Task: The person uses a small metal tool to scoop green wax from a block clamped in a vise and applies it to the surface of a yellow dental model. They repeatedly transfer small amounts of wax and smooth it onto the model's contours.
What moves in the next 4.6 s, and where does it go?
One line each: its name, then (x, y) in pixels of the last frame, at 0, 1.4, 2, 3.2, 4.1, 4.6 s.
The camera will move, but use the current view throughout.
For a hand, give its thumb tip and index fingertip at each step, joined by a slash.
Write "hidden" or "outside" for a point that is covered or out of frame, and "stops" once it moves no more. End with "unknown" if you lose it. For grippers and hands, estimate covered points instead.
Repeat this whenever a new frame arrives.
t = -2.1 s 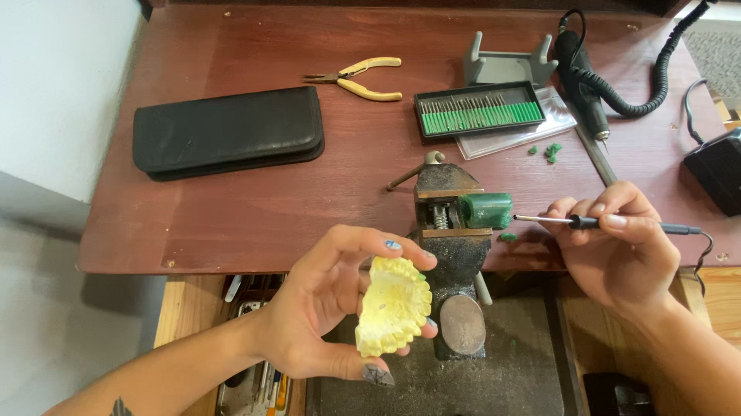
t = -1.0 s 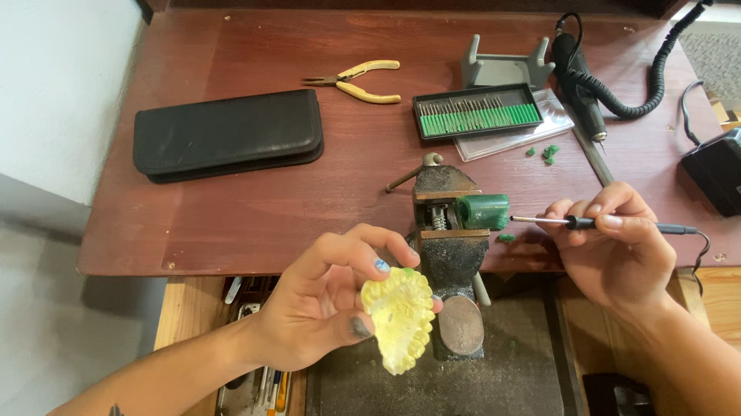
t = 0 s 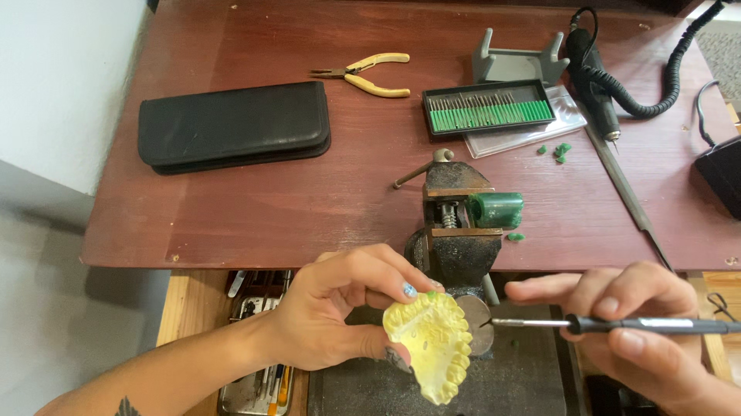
black electric wax pen with metal tip: (619, 326) (575, 322) (572, 319) (575, 313) stops
left hand: (400, 351)/(407, 296) (405, 341)/(411, 301) (405, 340)/(410, 301) (405, 337)/(410, 301) stops
right hand: (631, 344)/(616, 322) (579, 327)/(572, 315) (574, 324)/(571, 315) (576, 316)/(567, 304) (580, 310)/(570, 301) (576, 309)/(566, 300)

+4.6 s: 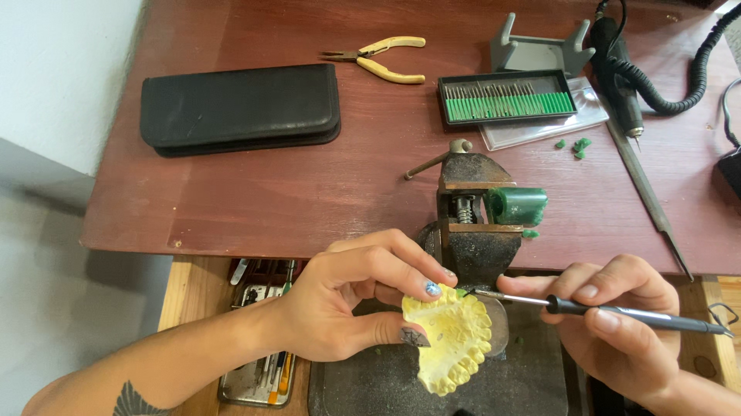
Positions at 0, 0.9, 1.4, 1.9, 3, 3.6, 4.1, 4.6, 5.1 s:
yellow dental model: (449, 337) (443, 333) (448, 335) (450, 338) (451, 338) (450, 339) (450, 342) (438, 332) (428, 328)
black electric wax pen with metal tip: (596, 312) (647, 265) (641, 238) (638, 234) (634, 232) (635, 231) (638, 233) (622, 327) (605, 330)
left hand: (418, 331)/(427, 297) (417, 315)/(435, 279) (417, 313)/(436, 281) (417, 320)/(438, 284) (419, 320)/(436, 284) (418, 322)/(437, 286) (417, 325)/(434, 289) (417, 302)/(449, 277) (417, 290)/(456, 267)
right hand: (598, 312)/(587, 303) (664, 271)/(647, 259) (651, 243)/(635, 232) (642, 236)/(638, 230) (637, 235)/(633, 229) (635, 231)/(634, 227) (640, 237)/(634, 230) (616, 323)/(601, 315) (609, 339)/(597, 329)

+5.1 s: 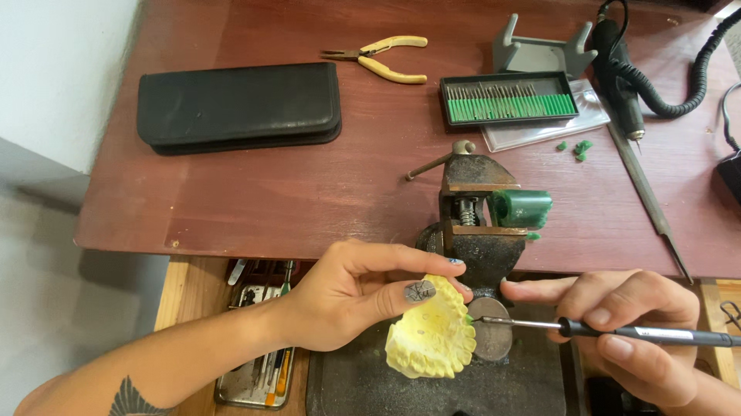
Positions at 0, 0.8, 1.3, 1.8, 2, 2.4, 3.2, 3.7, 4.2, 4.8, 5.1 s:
right hand: (613, 341)/(602, 330) (606, 344)/(592, 332) (601, 341)/(588, 333) (605, 340)/(592, 332) (605, 339)/(593, 333) (601, 342)/(589, 338) (606, 339)/(589, 334) (601, 332)/(588, 333) (602, 338)/(591, 333) stops

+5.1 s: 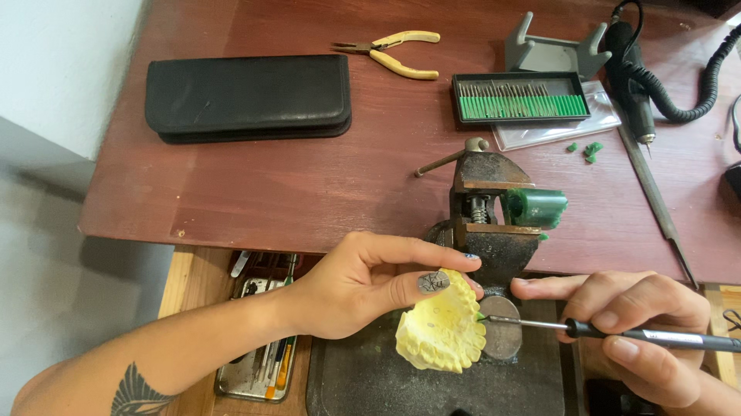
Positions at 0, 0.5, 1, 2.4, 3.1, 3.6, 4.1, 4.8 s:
yellow dental model: (441, 322) (441, 323) (442, 325) (451, 337) stops
black electric wax pen with metal tip: (615, 333) (615, 334) (614, 334) (658, 243) stops
left hand: (436, 284)/(473, 265) (435, 284)/(472, 265) (438, 286)/(474, 267) (442, 296)/(472, 282) (442, 303)/(468, 288) (437, 306)/(467, 285) stops
right hand: (617, 338)/(602, 333) (618, 337)/(604, 336) (613, 341)/(599, 336) (661, 247)/(649, 237) stops

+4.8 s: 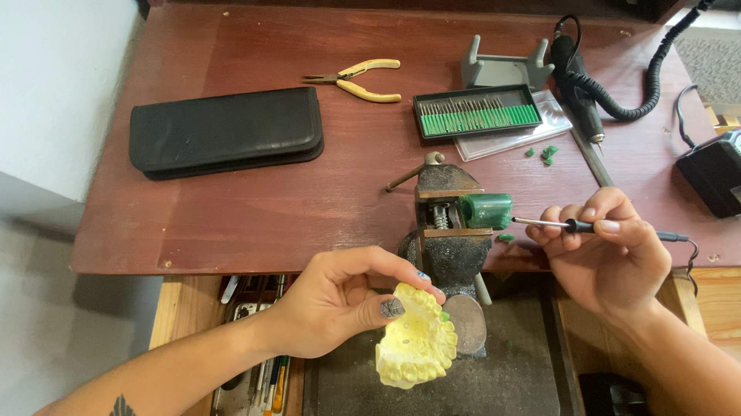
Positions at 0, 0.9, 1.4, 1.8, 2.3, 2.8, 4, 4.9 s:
black electric wax pen with metal tip: (599, 229) (575, 322) stops
right hand: (604, 232)/(593, 226) (573, 329)/(566, 319) stops

